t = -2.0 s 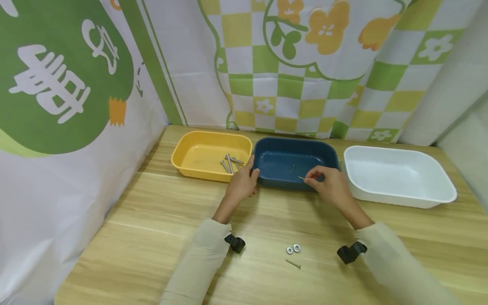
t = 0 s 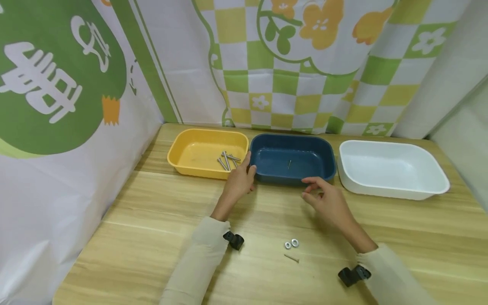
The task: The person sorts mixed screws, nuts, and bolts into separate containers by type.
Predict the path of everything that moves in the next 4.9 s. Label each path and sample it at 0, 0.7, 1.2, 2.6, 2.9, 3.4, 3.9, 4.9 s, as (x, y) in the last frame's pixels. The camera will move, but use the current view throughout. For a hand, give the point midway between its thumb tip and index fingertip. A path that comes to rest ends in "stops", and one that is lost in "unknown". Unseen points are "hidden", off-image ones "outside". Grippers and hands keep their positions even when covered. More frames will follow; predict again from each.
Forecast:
small thin screw: (291, 258) (291, 258) (291, 258) (289, 258) (287, 261) hidden hidden (302, 188)
right hand: (305, 187) (318, 220) (309, 237) (294, 261) (294, 261) (292, 259) (297, 241) (308, 190)

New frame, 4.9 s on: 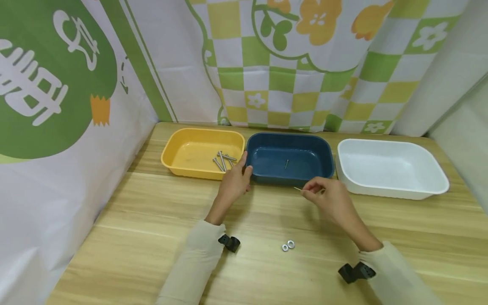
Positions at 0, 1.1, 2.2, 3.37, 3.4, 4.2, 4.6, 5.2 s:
small thin screw: (299, 189) (299, 165) hidden hidden hidden hidden hidden hidden
left hand: (252, 158) (252, 157) (252, 158) (260, 169) (261, 170) (272, 209) (276, 224) (281, 239)
right hand: (305, 191) (306, 167) (304, 165) (322, 161) (323, 161) (364, 168) (406, 165) (456, 173)

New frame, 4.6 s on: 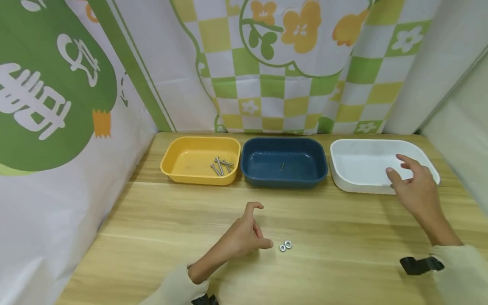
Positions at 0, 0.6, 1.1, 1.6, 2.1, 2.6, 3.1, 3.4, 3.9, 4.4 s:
silver hex nut: (282, 247) (282, 247) (282, 247) (282, 247) (282, 247) (279, 241) (286, 223) (295, 214) (326, 192) (349, 181)
left hand: (271, 224) (276, 239) (280, 242) (283, 245) (285, 247) (283, 240) (291, 223) (299, 214) (330, 194) (352, 182)
right hand: (394, 162) (444, 168) (440, 171) stops

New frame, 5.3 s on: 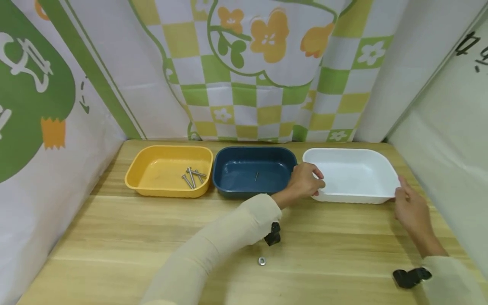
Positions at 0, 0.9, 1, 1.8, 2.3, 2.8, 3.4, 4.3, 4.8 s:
left hand: (325, 181) (329, 180) (329, 180) (326, 181) (308, 189) (285, 207) (273, 229) (259, 252) (266, 255)

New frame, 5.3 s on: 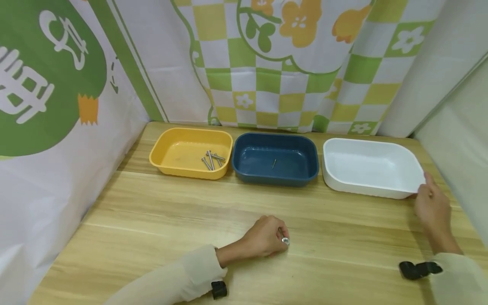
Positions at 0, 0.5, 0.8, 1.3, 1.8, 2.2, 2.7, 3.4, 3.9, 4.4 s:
silver hex nut: (285, 241) (297, 229) (305, 217) (322, 207) (334, 189) (338, 183) (344, 171) (345, 178) (345, 182) hidden
left hand: (288, 242) (301, 231) (308, 220) (325, 211) (338, 193) (342, 186) (350, 175) (352, 168) (353, 167) unknown

